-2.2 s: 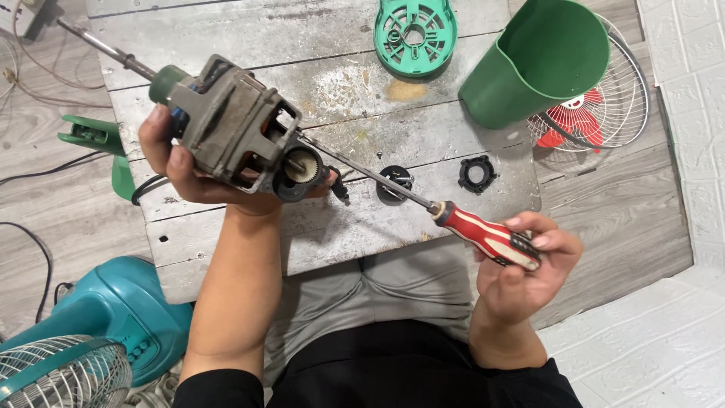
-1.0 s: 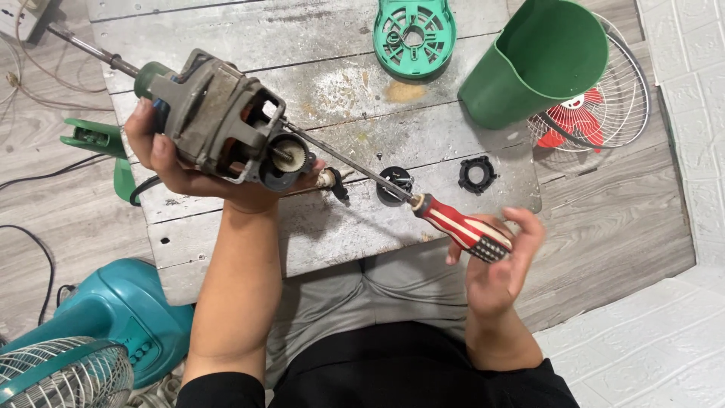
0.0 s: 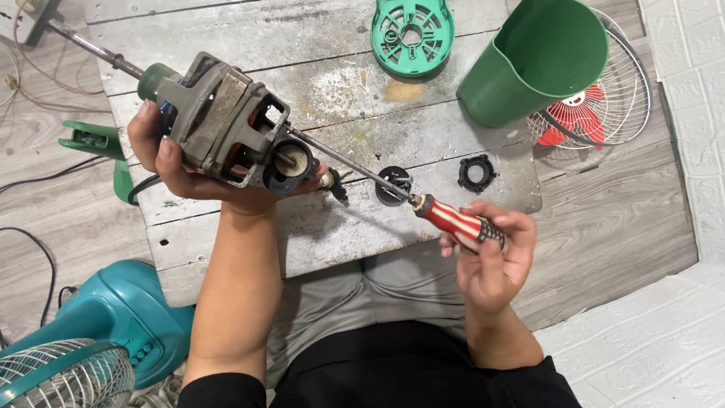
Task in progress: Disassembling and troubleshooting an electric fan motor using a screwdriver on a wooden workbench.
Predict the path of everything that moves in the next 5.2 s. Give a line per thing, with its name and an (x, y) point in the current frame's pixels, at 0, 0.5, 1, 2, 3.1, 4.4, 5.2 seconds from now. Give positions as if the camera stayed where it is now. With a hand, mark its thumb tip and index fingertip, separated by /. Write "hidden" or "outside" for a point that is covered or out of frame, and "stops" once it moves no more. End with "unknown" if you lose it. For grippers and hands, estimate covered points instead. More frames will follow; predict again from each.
fan motor with shaft and green bracket: (220, 120) (227, 120) (220, 120) (222, 122) (176, 101) (165, 82) (209, 83)
screwdriver with flag-pattern handle: (420, 204) (424, 209) (419, 213) (421, 214) (455, 148) (424, 142) (415, 141)
left hand: (322, 180)/(181, 145) (321, 177)/(186, 141) (317, 174)/(179, 142) (324, 182)/(179, 150) (233, 173)/(71, 107) (97, 140)/(143, 49) (134, 115)/(196, 55)
right hand: (486, 240)/(501, 219) (479, 257)/(505, 246) (456, 266)/(497, 265) (478, 264)/(484, 257) (499, 188)/(504, 188) (429, 189)/(433, 183) (324, 168)/(324, 144)

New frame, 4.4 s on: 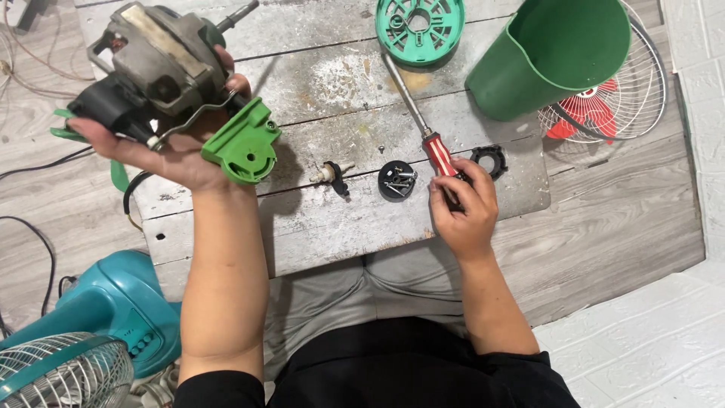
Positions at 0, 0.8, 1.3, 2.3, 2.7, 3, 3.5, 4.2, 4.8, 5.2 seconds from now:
fan motor with shaft and green bracket: (159, 70) (205, 73) (200, 79) (232, 104) (247, 111) (257, 122) (235, 158) (199, 83) (204, 86) (221, 82)
left hand: (87, 132)/(135, 35) (126, 105)/(191, 43) (119, 107)/(198, 46) (125, 118)/(238, 39) (136, 135)/(250, 34) (129, 149)/(236, 43) (113, 203)/(233, 72) (126, 106)/(221, 11) (121, 122)/(257, 20) (205, 149)/(174, 23)
right hand: (434, 186)/(438, 181) (326, 164)/(327, 140) (288, 145)/(286, 126) (300, 168)/(288, 142) (300, 167)/(296, 148) (296, 171)/(307, 162) (306, 177)/(320, 164) (291, 159)/(284, 127) (305, 156)/(318, 140) (394, 136)/(395, 116)

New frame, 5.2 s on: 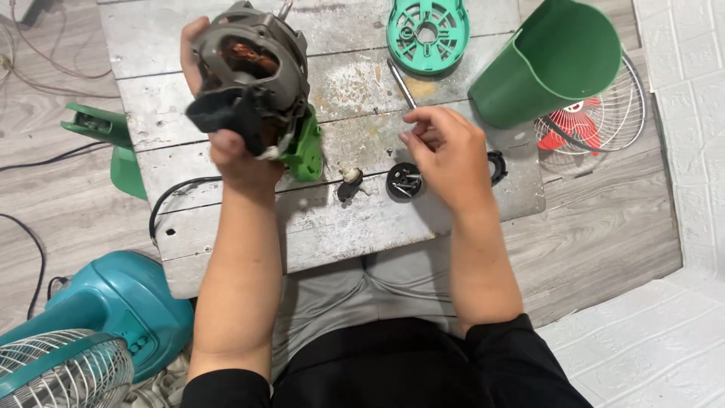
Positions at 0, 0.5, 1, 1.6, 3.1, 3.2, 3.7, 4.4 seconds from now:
fan motor with shaft and green bracket: (255, 79) (304, 89) (325, 101) (317, 111) (323, 110) (325, 110) (328, 108) (340, 105)
screwdriver with flag-pattern handle: (408, 99) (408, 99) (408, 99) (408, 99) (441, 139) (441, 140) (447, 143) (502, 194)
left hand: (236, 144)/(212, 20) (357, 151)/(270, 54) (368, 165)/(322, 64) (332, 168)/(325, 76) (331, 183)/(321, 73) (328, 182)/(319, 72) (323, 179)/(322, 72) (353, 170)/(352, 94)
right hand: (406, 140)/(409, 120) (412, 138)/(408, 119) (408, 140)/(403, 124) (409, 143)/(401, 122) (448, 192)/(463, 167) (448, 190)/(464, 166) (459, 184)/(476, 166) (533, 226)/(552, 219)

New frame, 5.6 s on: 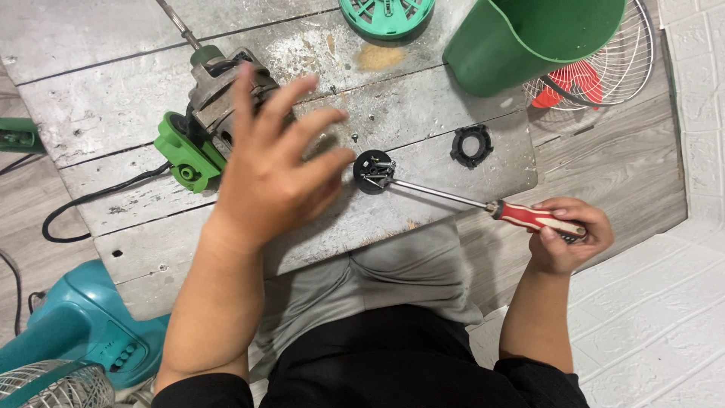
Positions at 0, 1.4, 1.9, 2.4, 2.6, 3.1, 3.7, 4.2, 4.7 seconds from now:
screwdriver with flag-pattern handle: (495, 209) (497, 189) (489, 180) (491, 177) (491, 175) (497, 171) (499, 174) (513, 193) (489, 156)
long silver screw: hidden hidden hidden hidden (386, 178) (402, 128) (396, 133) stops
left hand: (354, 147)/(344, 151) (380, 185)/(376, 168) (380, 179)/(373, 174) (382, 187)/(371, 177) (385, 184)/(380, 175) (398, 136)/(395, 130) (336, 109)/(345, 94) (257, 115)/(238, 92) (274, 126)/(257, 101)
right hand: (546, 227)/(568, 216) (548, 206)/(556, 195) (539, 196)/(547, 185) (541, 192)/(543, 180) (542, 191)/(544, 180) (546, 186)/(547, 176) (554, 193)/(563, 175) (610, 209)/(620, 192) (574, 181)/(589, 167)

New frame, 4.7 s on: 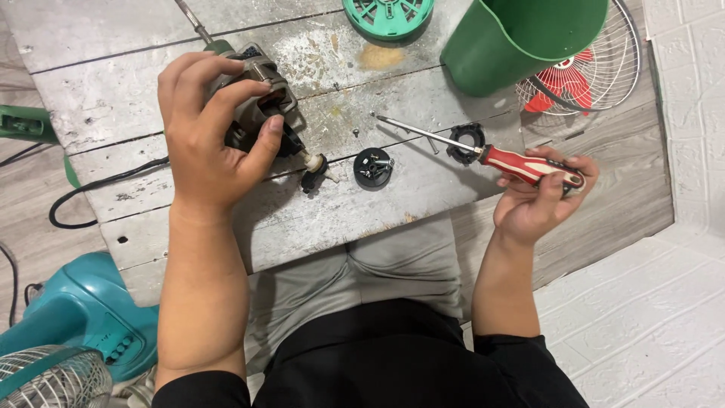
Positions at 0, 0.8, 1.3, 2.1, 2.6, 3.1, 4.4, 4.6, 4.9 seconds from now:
screwdriver with flag-pattern handle: (483, 153) (491, 167) (500, 187) (469, 202) (472, 203) (477, 202) (414, 236) (405, 245) (392, 229)
short silver screw: hidden (355, 134) (360, 158) (281, 149) (305, 165) (332, 162) (320, 172) (305, 191) (298, 158)
left hand: (282, 115)/(266, 90) (352, 154)/(341, 130) (339, 152)/(339, 147) (277, 157)/(280, 145) (303, 172)/(306, 162) (325, 169)/(328, 162) (314, 186)/(304, 146) (275, 172)/(254, 101) (268, 154)/(256, 100)
right hand: (561, 175)/(575, 162) (582, 186)/(587, 166) (587, 205)/(595, 184) (562, 244)/(573, 217) (568, 242)/(578, 214) (564, 245)/(583, 219) (459, 262)/(441, 234) (449, 275)/(437, 245) (432, 269)/(428, 239)

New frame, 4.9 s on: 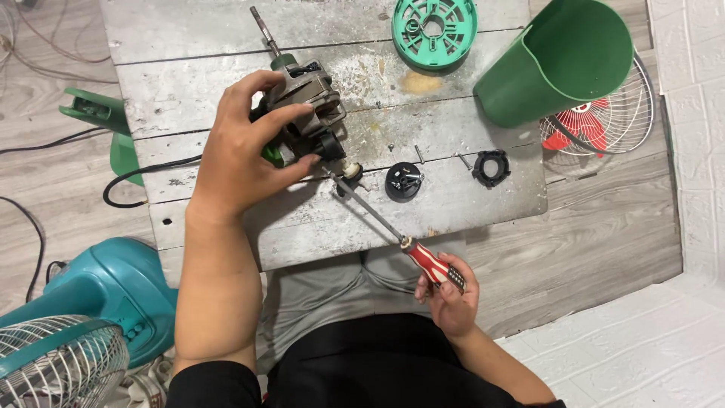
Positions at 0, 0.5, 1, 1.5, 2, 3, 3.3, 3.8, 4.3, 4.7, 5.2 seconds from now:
screwdriver with flag-pattern handle: (408, 244) (399, 238) (397, 240) (391, 238) (386, 236) (387, 226) (407, 214) (415, 207) (414, 212) (418, 209) (411, 217)
short silver screw: (325, 168) (320, 152) (325, 156) (317, 154) (319, 149) hidden hidden hidden hidden hidden hidden
left hand: (308, 158)/(309, 107) (317, 162)/(326, 101) (328, 166)/(339, 126) (323, 158)/(330, 125) (322, 162)/(328, 111) (321, 154)/(331, 102) (325, 154)/(333, 104) (328, 153)/(335, 103) (333, 153)/(341, 109) (338, 143)/(342, 109) (316, 138)/(339, 113)
right hand: (444, 285)/(442, 256) (429, 291)/(434, 261) (428, 293)/(432, 262) (421, 292)/(425, 261) (415, 290)/(419, 257) (404, 277)/(428, 255) (447, 260)/(452, 242) (451, 254)/(476, 229) (439, 256)/(480, 254) (444, 253)/(487, 254) (437, 272)/(474, 270)

